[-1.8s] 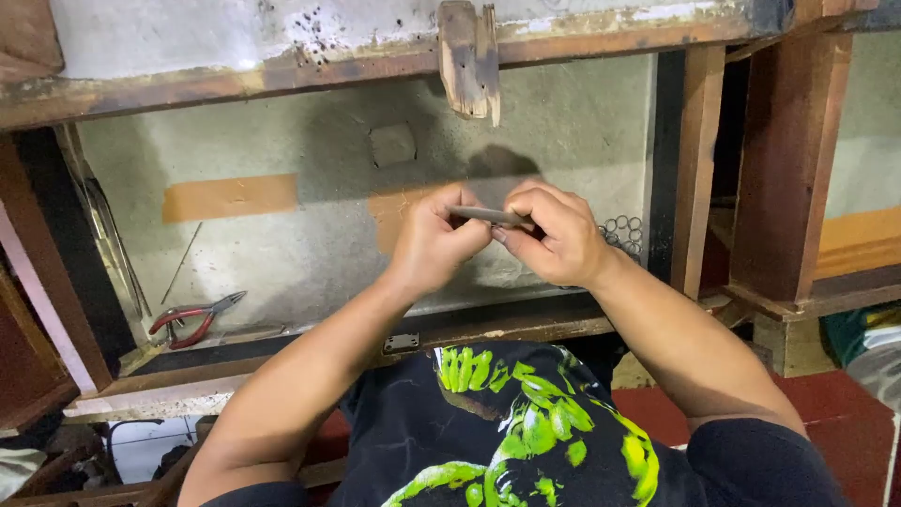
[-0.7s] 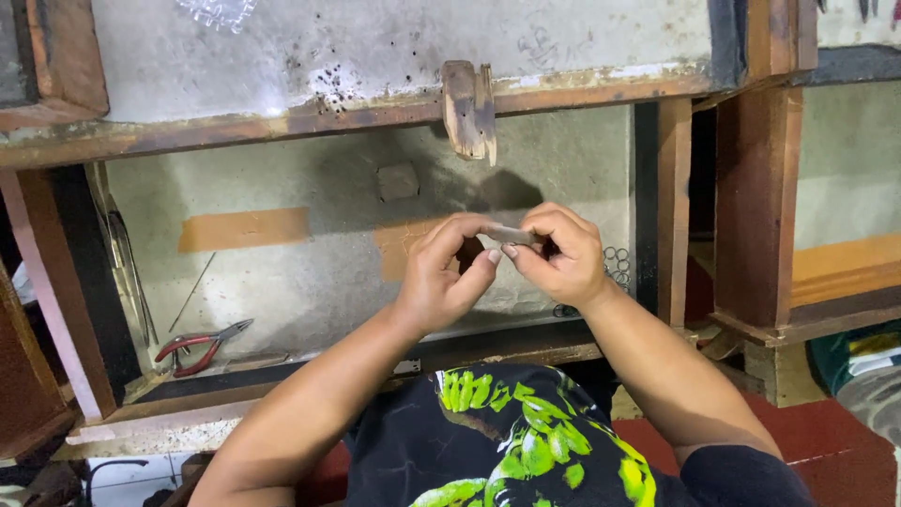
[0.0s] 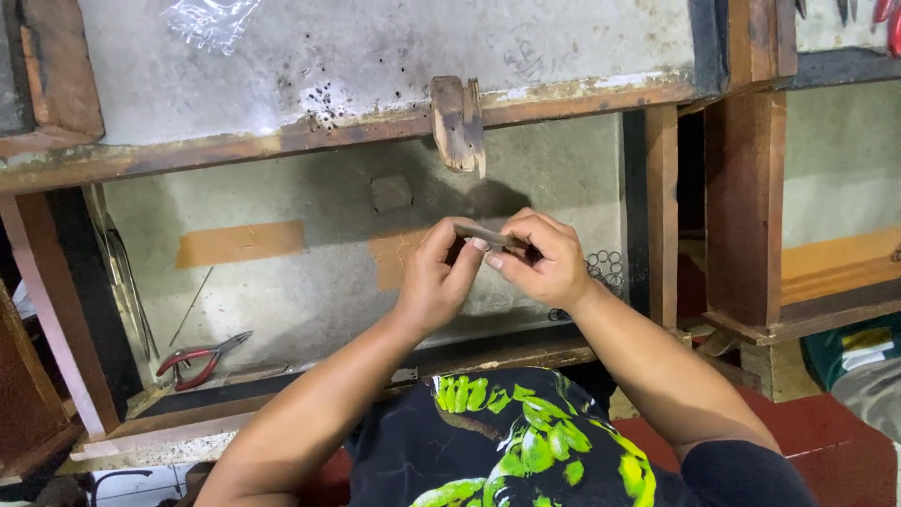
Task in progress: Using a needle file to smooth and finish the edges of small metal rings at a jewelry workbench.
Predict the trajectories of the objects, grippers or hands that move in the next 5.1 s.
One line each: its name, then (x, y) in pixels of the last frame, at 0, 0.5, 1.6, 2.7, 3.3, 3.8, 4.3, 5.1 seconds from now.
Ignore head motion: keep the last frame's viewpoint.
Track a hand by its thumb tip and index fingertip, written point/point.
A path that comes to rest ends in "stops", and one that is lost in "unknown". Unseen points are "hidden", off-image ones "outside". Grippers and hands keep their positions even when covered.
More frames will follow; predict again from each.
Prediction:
flat metal needle file: (490, 237) (535, 162) (514, 207) (523, 203) (519, 207) (516, 198) (516, 191) (514, 201)
small dark metal ring: (487, 246) (484, 195) (475, 179) stops
left hand: (480, 236)/(488, 231) (481, 200)/(490, 201) (479, 183)/(483, 188) (482, 179)/(484, 195) (478, 179)/(476, 194) (476, 181)/(474, 196) stops
right hand: (489, 250)/(499, 240) (547, 214)/(535, 188) (538, 248)/(527, 221) (552, 244)/(538, 218) (554, 243)/(537, 224) (553, 233)/(534, 214) (551, 234)/(535, 211) (548, 242)/(532, 220)

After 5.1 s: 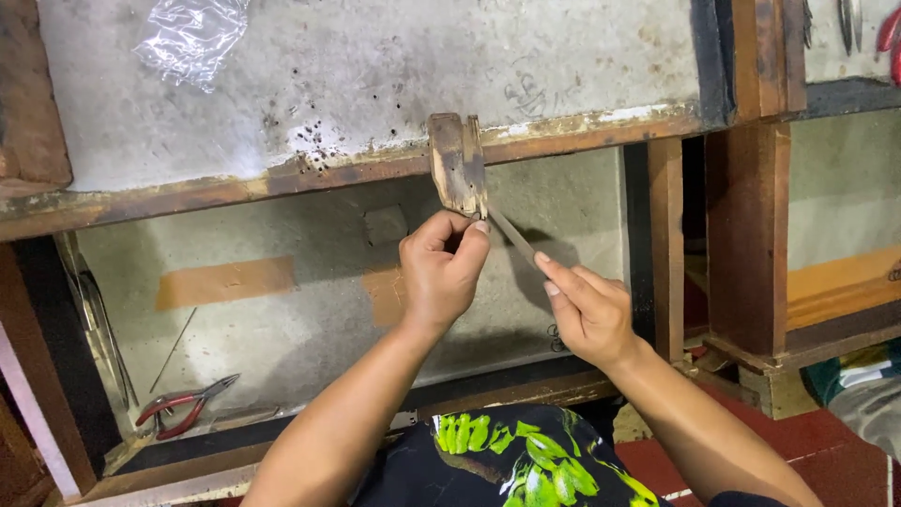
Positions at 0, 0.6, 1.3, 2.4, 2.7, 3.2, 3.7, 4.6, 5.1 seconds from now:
flat metal needle file: (517, 241) (504, 227) (501, 227) (511, 231) (507, 232) (513, 237) stops
right hand: (552, 283)/(536, 261) (543, 273)/(525, 251) (539, 269)/(520, 245) (545, 274)/(528, 251) stops

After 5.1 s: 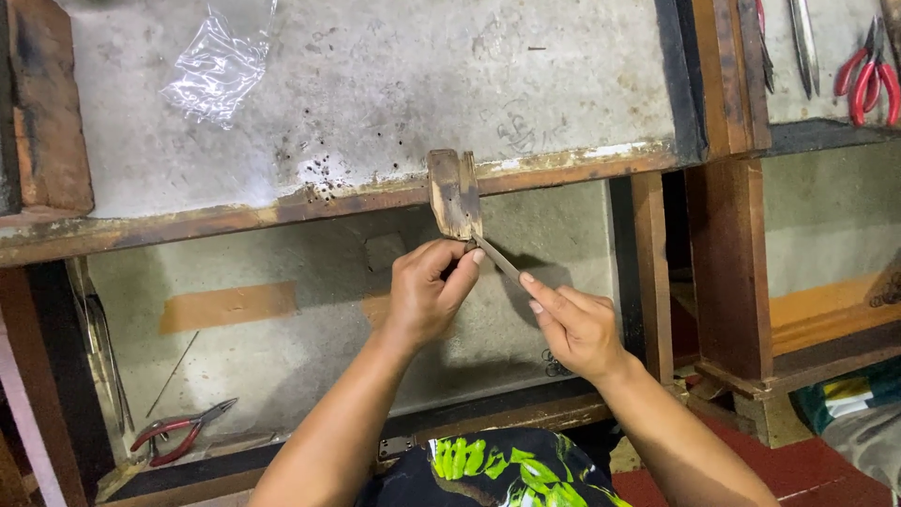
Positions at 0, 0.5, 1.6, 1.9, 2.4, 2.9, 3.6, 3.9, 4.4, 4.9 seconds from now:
flat metal needle file: (504, 263) (507, 263) (491, 246) (470, 221) (470, 215) (481, 234) (482, 237) (485, 240) stops
right hand: (538, 302)/(521, 280) (542, 304)/(525, 280) (526, 295)/(508, 268) (501, 267)/(484, 241) (498, 259)/(484, 231) (512, 285)/(495, 258) (512, 287)/(497, 259) stops

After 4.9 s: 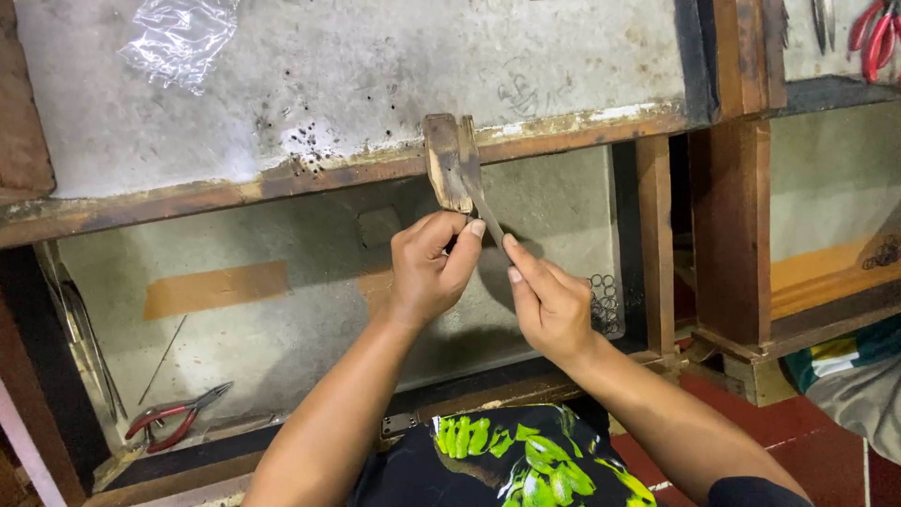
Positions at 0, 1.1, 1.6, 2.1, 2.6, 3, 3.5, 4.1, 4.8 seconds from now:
flat metal needle file: (490, 218) (474, 198) (472, 190) (473, 188) (477, 188) (476, 193) (472, 190) (502, 205) (505, 249)
right hand: (515, 269)/(499, 238) (509, 253)/(494, 223) (504, 242)/(489, 213) (503, 238)/(488, 211) (505, 237)/(491, 206) (509, 245)/(494, 216) (505, 240)/(489, 213) (516, 248)/(514, 206) (528, 292)/(516, 256)

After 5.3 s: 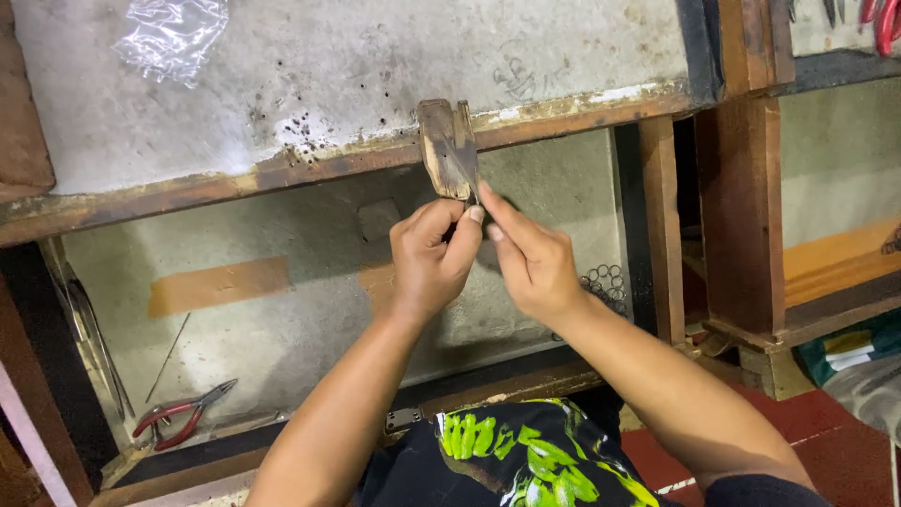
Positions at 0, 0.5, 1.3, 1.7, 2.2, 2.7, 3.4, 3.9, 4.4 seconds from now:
flat metal needle file: (469, 176) (474, 182) (462, 161) (467, 174) (469, 182) (491, 215) (550, 227) (542, 219) (559, 221)
small dark metal ring: (472, 204) (473, 204) (471, 201) (473, 204) (471, 203) (471, 202) (470, 207) (513, 276) (518, 292)
left hand: (475, 210)/(468, 235) (473, 210)/(468, 235) (471, 209)/(469, 233) (475, 209)/(471, 233) (471, 210)/(472, 232) (473, 209)/(471, 232) (473, 215)/(471, 238) (506, 274)/(513, 295) (507, 283)/(516, 304)
right hand: (496, 231)/(482, 194) (510, 246)/(496, 212) (489, 217)/(474, 182) (495, 227)/(482, 191) (501, 241)/(487, 206) (515, 269)/(502, 235) (566, 284)/(559, 245) (515, 275)/(503, 251) (518, 287)/(518, 269)

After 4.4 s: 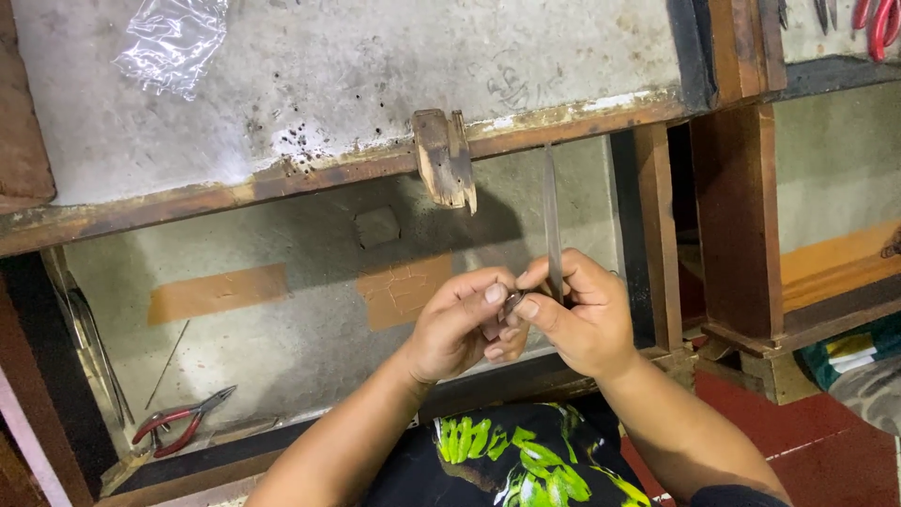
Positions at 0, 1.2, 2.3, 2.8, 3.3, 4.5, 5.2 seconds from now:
flat metal needle file: (552, 230) (474, 190) (498, 215) (458, 199) (447, 196) (511, 212) (500, 211)
small dark metal ring: (512, 300) (472, 221) stops
left hand: (501, 291)/(511, 312) (461, 221)/(469, 228) (463, 216)/(462, 229) stops
right hand: (512, 295)/(512, 277) (505, 212)/(489, 221) (532, 238)/(522, 248) (502, 212)/(492, 225) (496, 207)/(485, 220) (549, 232)/(540, 242) (538, 229)/(531, 242)

